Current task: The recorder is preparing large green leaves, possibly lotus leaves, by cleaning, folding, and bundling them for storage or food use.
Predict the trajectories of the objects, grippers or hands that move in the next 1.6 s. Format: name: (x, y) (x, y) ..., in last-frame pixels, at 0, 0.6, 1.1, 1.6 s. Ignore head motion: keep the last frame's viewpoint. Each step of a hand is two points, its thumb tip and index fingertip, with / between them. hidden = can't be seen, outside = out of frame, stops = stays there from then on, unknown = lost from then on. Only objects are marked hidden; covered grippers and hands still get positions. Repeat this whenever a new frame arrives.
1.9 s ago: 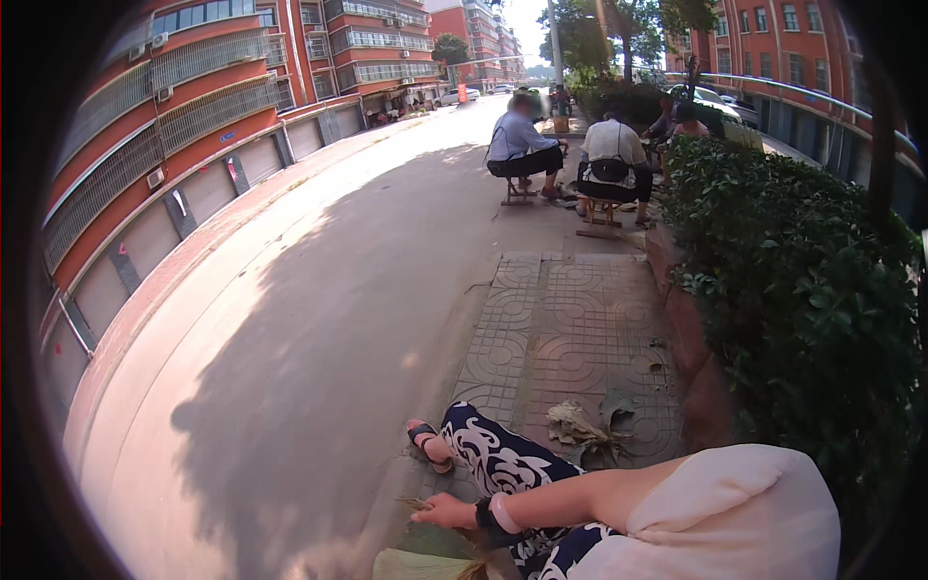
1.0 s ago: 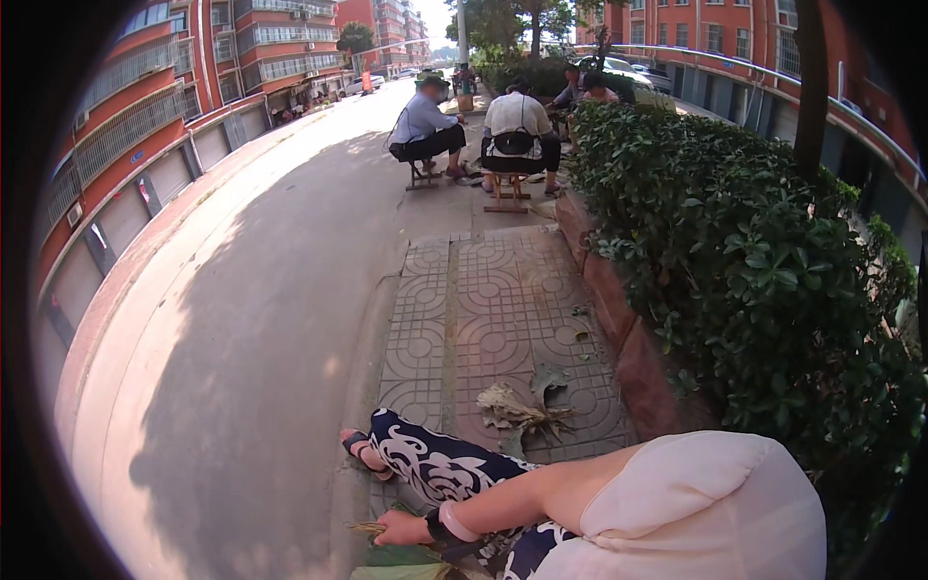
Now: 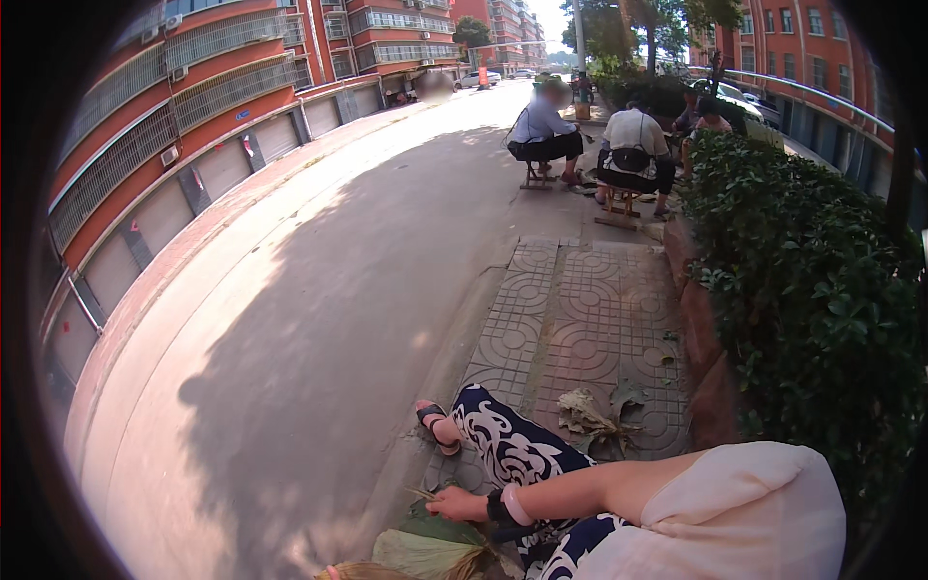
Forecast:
folded dry brown lotus leaf: (365, 573) (369, 573) (384, 576) (384, 575)

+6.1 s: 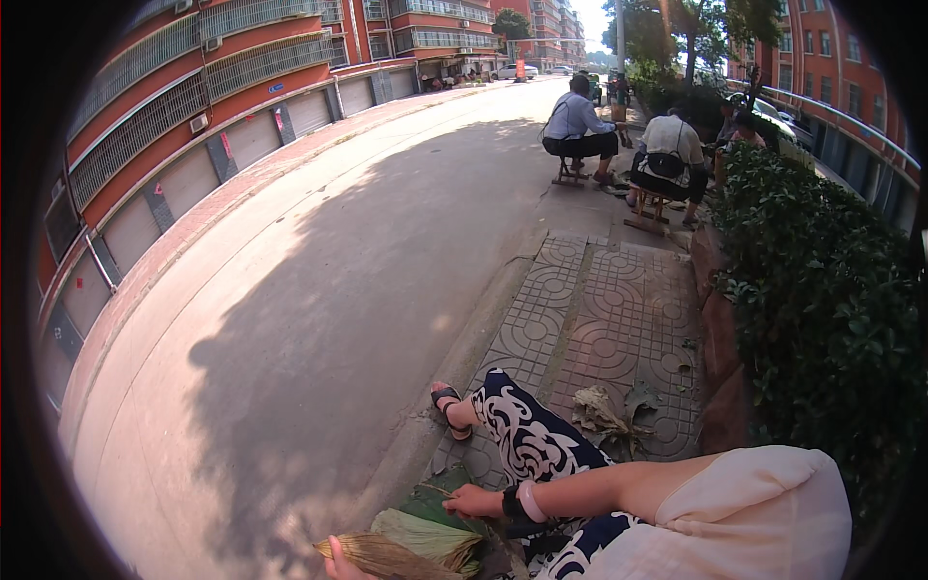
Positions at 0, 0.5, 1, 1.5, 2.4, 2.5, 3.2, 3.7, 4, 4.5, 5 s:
folded dry brown lotus leaf: (383, 557) (382, 557) (381, 557) (380, 557) (381, 556) (381, 556) (382, 557) (386, 556) (415, 554) (436, 547) (442, 550)
thin dry tan leaf strip: (438, 490) (438, 490) (439, 491) (439, 491) (437, 491) (437, 491) (438, 492) (439, 492) (424, 490) (416, 514) (414, 524)
right hand: (441, 505)/(451, 516) (442, 505)/(451, 516) (442, 505)/(452, 516) (442, 506)/(453, 517) (442, 506)/(451, 517) (441, 506)/(450, 517) (443, 506)/(453, 518) (442, 507)/(452, 518) (424, 508)/(434, 510) (424, 536)/(420, 529) (429, 539)/(431, 529)

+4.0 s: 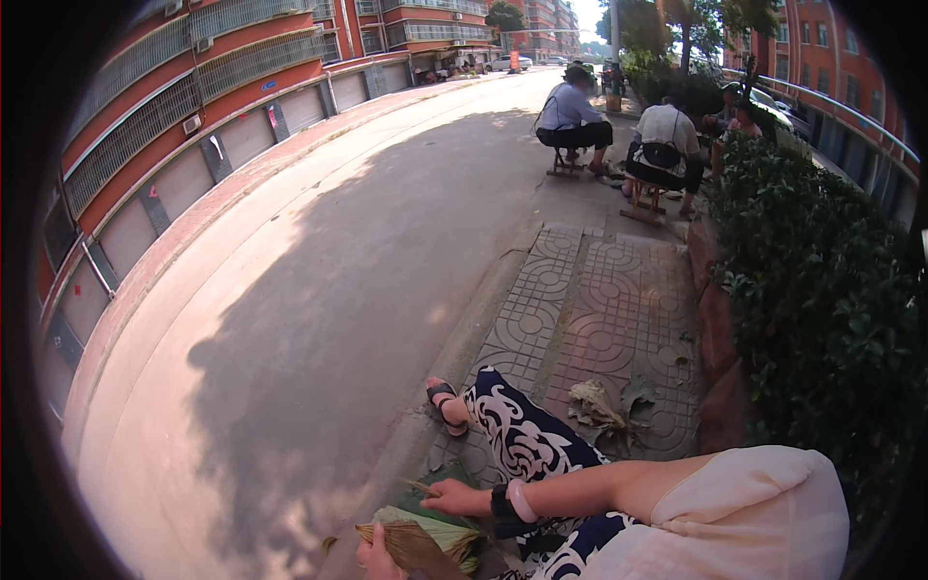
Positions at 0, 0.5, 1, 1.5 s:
folded dry brown lotus leaf: (412, 551) (432, 544) (439, 547) (444, 550)
thin dry tan leaf strip: (420, 487) (413, 512) (410, 522) (412, 523)
left hand: (375, 528)/(377, 525) (402, 531)/(402, 525) (415, 538)/(413, 532) (418, 540)/(418, 536)
right hand: (421, 505)/(431, 507) (420, 534)/(417, 526) (425, 537)/(428, 526) (433, 530)/(432, 523)

